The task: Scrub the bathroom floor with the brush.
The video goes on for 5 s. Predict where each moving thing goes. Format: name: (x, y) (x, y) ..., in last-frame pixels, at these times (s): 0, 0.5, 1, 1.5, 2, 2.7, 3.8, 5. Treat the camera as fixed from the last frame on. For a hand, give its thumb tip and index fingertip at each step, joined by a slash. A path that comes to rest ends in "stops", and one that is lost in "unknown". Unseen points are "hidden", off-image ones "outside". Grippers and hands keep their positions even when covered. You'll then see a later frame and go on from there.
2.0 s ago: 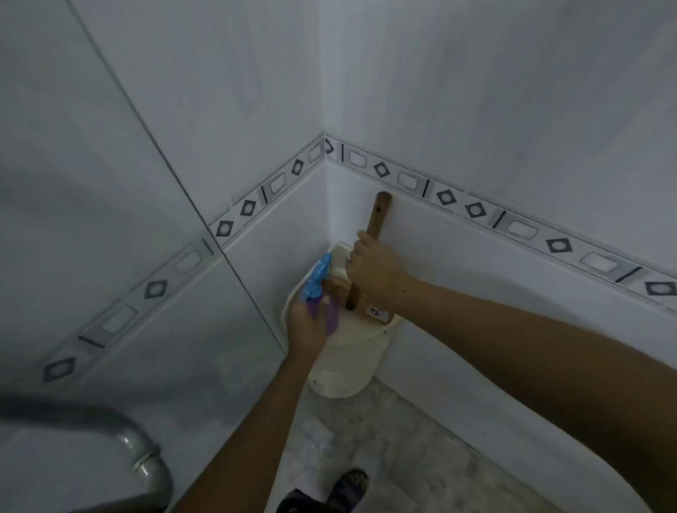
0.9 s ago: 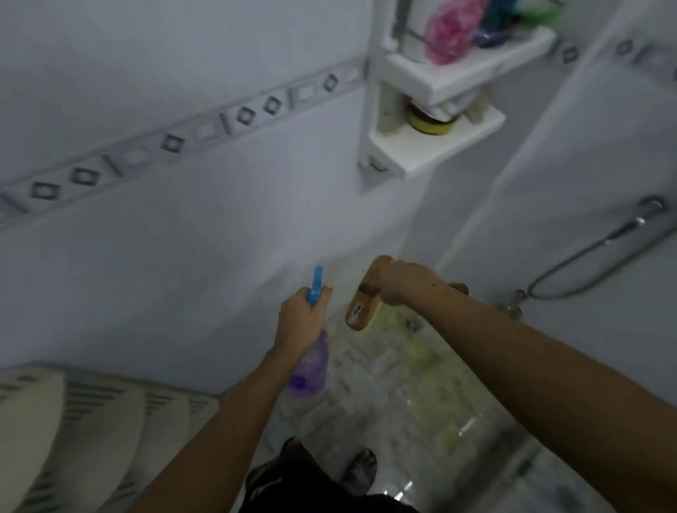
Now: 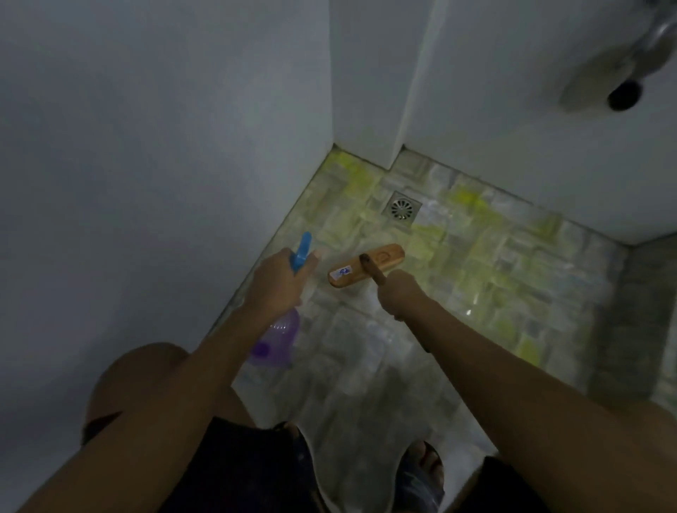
wooden scrub brush with handle: (368, 265) (357, 279) (350, 257) (334, 198) (327, 248) (345, 256) (338, 168) (346, 176)
purple spray bottle with blue nozzle: (279, 330) (282, 305) (290, 292) (254, 276) (238, 271) (246, 278) (247, 271) (244, 269)
left hand: (318, 251)/(300, 275) (310, 234)/(300, 261) (319, 227)/(308, 253) (279, 206)/(271, 235) (262, 196)/(253, 228) (273, 205)/(265, 236) (267, 201)/(260, 231) (263, 199)/(259, 228)
right hand: (387, 291)/(387, 292) (366, 304)/(375, 300) (359, 284)/(368, 279) (341, 222)/(346, 220) (336, 268)/(344, 270) (352, 277)/(362, 283) (349, 189)/(351, 193) (366, 184)/(379, 186)

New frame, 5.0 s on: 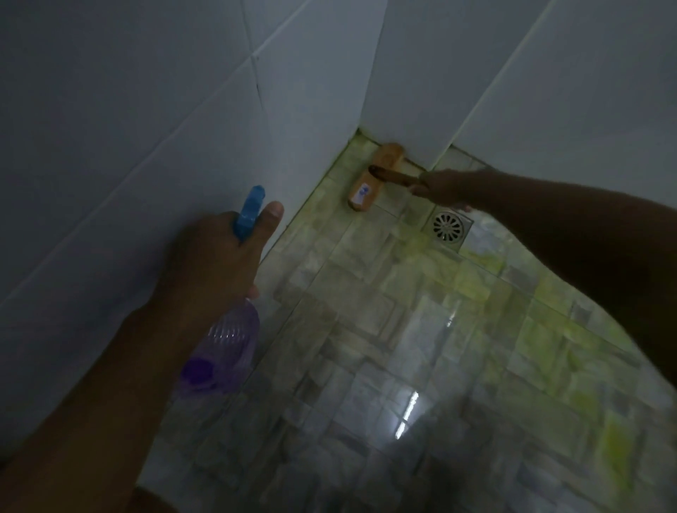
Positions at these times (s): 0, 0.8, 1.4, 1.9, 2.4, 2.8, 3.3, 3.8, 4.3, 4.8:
wooden scrub brush with handle: (379, 175) (378, 260) (376, 261) (375, 262) (374, 262) (365, 207) (390, 241) (362, 175) (367, 167) (397, 203)
purple spray bottle with blue nozzle: (227, 333) (246, 354) (248, 355) (256, 352) (265, 340) (230, 329) (226, 332) stops
left hand: (276, 202)/(258, 252) (321, 237)/(285, 286) (324, 242)/(290, 284) (330, 234)/(296, 271) (328, 211)/(302, 255) (279, 188)/(258, 238) (270, 184)/(248, 239) stops
right hand: (409, 188)/(423, 192) (399, 289)/(409, 293) (395, 290)/(404, 295) (392, 289)/(402, 296) (391, 290)/(402, 297) (382, 234)/(382, 233) (417, 263)/(431, 272) (388, 191)/(408, 201) (393, 180)/(417, 188) (432, 212)/(449, 216)

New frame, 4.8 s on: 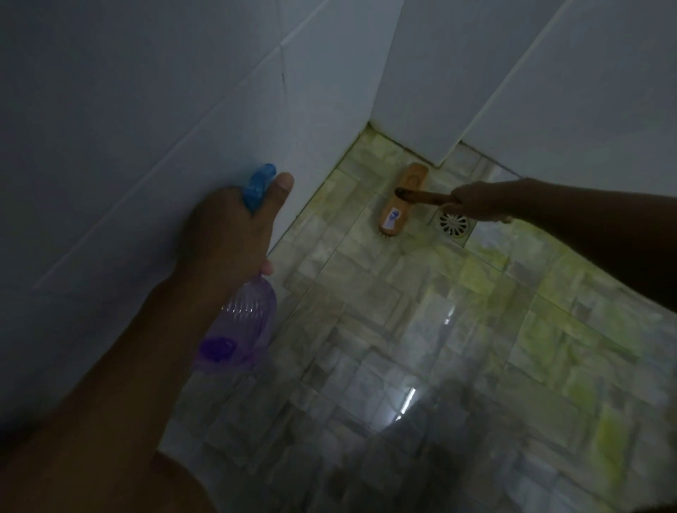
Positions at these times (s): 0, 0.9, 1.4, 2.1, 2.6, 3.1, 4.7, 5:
wooden scrub brush with handle: (405, 197) (359, 161) (338, 199) (398, 272) (469, 349) (498, 345) (524, 285) (502, 280)
purple spray bottle with blue nozzle: (243, 310) (245, 310) (231, 317) (292, 354) (360, 361) (385, 364) (428, 313) (396, 306)
left hand: (290, 170)/(268, 228) (293, 174)/(269, 223) (295, 187)/(266, 235) (365, 256)/(331, 287) (451, 291)/(407, 304) (484, 308)/(434, 312) (517, 259)/(473, 274) (449, 232)/(416, 255)
right hand: (439, 206)/(456, 211) (378, 186)/(398, 193) (362, 224)/(372, 231) (419, 307)/(421, 312) (479, 390)/(474, 400) (499, 384)/(494, 393) (526, 325)/(514, 328) (507, 311)/(504, 315)

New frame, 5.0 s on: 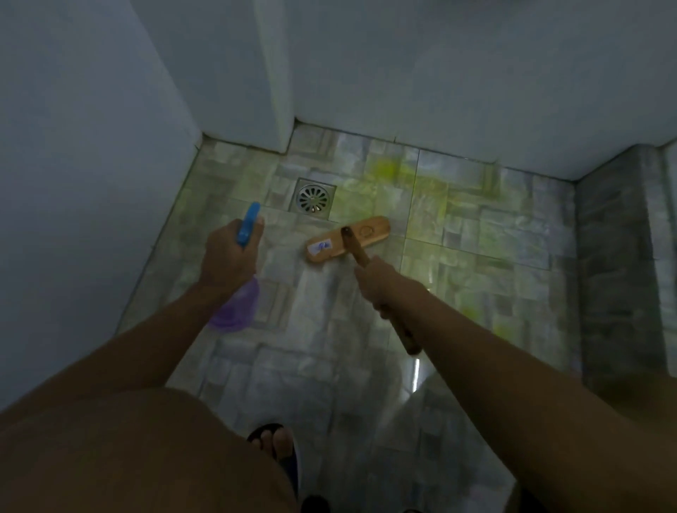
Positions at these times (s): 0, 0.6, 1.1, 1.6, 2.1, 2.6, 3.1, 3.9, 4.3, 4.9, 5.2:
wooden scrub brush with handle: (349, 239) (360, 213) (344, 180) (323, 160) (356, 197) (368, 212) (331, 178) (338, 138) (358, 165) (319, 124) (316, 159)
purple spray bottle with blue nozzle: (238, 300) (235, 288) (239, 288) (240, 291) (255, 280) (238, 259) (233, 254) stops
left hand: (259, 214)/(247, 245) (246, 202)/(236, 234) (253, 204)/(246, 234) (251, 207)/(247, 236) (285, 209)/(271, 229) (266, 182)/(249, 201) (239, 176)/(236, 199) (230, 177)/(230, 201) (232, 175)/(230, 199) (227, 178)/(227, 198) (236, 175)/(234, 200)
right hand: (359, 266)/(366, 270) (363, 237)/(373, 245) (352, 206)/(358, 218) (334, 185)/(338, 196) (358, 222)/(366, 234) (371, 234)/(371, 246) (343, 204)/(345, 210) (340, 177)/(336, 186) (359, 188)/(364, 204) (315, 155)/(307, 161) (326, 189)/(326, 192)

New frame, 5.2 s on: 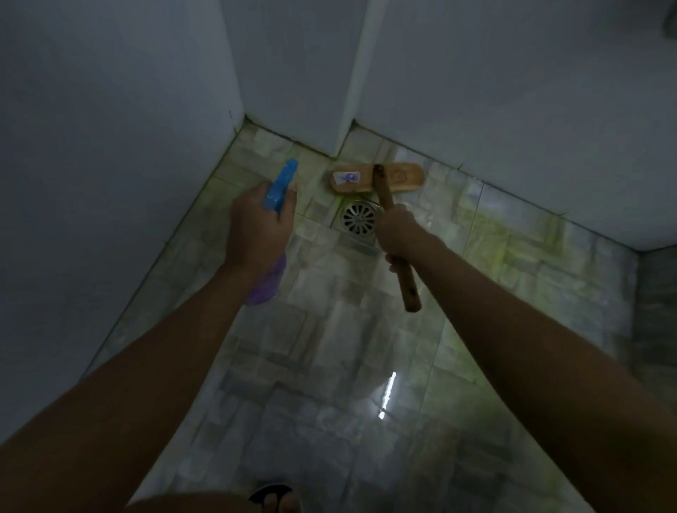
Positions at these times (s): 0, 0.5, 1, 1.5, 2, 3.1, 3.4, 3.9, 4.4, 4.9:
wooden scrub brush with handle: (380, 178) (374, 224) (361, 220) (358, 221) (354, 221) (291, 186) (234, 206) (234, 158) (246, 198) (218, 279)
purple spray bottle with blue nozzle: (268, 278) (256, 308) (236, 326) (232, 337) (231, 338) (161, 354) (163, 352) (162, 357) (105, 440) outside
left hand: (292, 185)/(281, 212) (313, 235)/(289, 248) (259, 233)/(246, 247) (258, 226)/(245, 263) (259, 231)/(244, 262) (146, 233)/(144, 272) (144, 231)/(145, 269) (154, 234)/(148, 275) (126, 328)/(97, 366) (106, 398)/(69, 453)
right hand: (385, 216)/(380, 216) (382, 256)/(390, 265) (367, 258)/(373, 262) (363, 255)/(370, 264) (361, 251)/(369, 258) (312, 197)/(335, 208) (270, 222)/(288, 229) (258, 173)/(280, 184) (263, 218)/(282, 228) (248, 296)/(273, 297)

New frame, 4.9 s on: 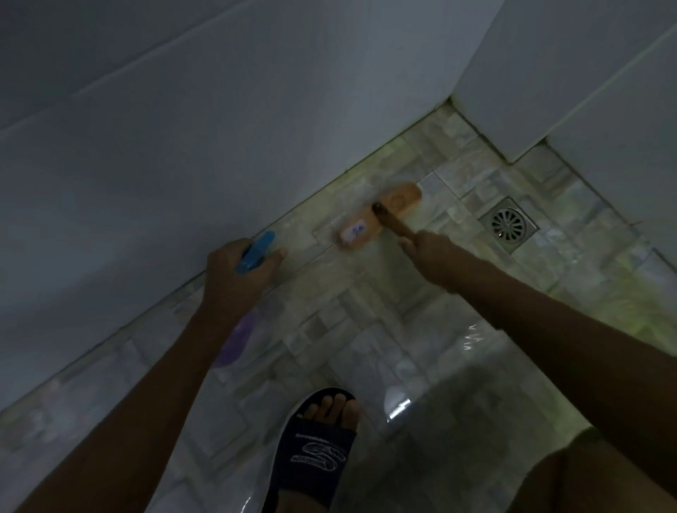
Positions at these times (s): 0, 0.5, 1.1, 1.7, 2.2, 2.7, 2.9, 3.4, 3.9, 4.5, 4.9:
wooden scrub brush with handle: (382, 215) (397, 218) (364, 290) (378, 281) (433, 190) (438, 193) (447, 149) (437, 244) (448, 261) (554, 265) (544, 361)
purple spray bottle with blue nozzle: (237, 334) (214, 354) (217, 361) (232, 348) (265, 299) (266, 293) (262, 294) (260, 297) (281, 306) (366, 292) (438, 256)
left hand: (283, 256)/(254, 276) (238, 268)/(219, 295) (238, 263)/(225, 290) (276, 265)/(255, 287) (291, 208)/(273, 236) (287, 201)/(274, 229) (283, 200)/(272, 227) (284, 207)/(270, 235) (336, 229)/(308, 254) (441, 240)/(407, 252) (542, 274)/(509, 271)
right hand: (401, 238)/(413, 251) (411, 239)/(428, 256) (387, 322)/(402, 334) (394, 312)/(409, 325) (440, 210)/(447, 227) (454, 217)/(467, 237) (452, 175)/(454, 186) (456, 272)/(468, 291) (468, 290)/(478, 306) (541, 287)/(532, 308) (536, 383)/(522, 403)

